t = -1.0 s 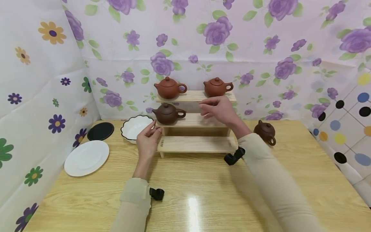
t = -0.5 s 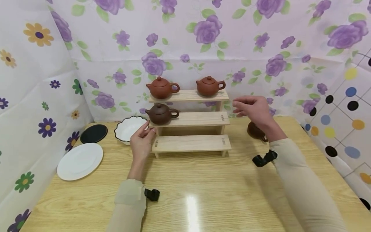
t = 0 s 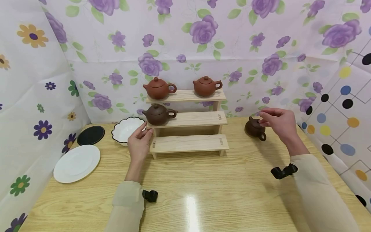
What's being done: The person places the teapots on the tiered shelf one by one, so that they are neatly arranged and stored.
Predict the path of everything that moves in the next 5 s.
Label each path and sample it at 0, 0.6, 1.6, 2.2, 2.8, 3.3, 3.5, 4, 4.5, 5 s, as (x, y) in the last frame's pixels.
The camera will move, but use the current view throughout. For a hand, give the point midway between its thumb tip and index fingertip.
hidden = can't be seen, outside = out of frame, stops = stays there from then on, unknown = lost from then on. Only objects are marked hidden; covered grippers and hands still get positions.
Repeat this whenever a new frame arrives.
dark brown clay teapot: (254, 128) (254, 128) (255, 127) (256, 128) (256, 126) (253, 120) (252, 117) (248, 112) (240, 107) (230, 107)
right hand: (255, 112) (263, 129) (259, 134) (258, 135) (260, 132) (260, 127) (260, 124) (258, 118) (252, 111) (242, 108)

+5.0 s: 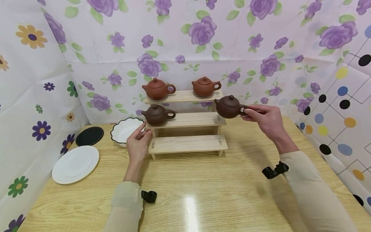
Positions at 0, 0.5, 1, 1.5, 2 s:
dark brown clay teapot: (228, 107) (214, 111) (206, 113) stops
right hand: (240, 109) (226, 110) (219, 111) stops

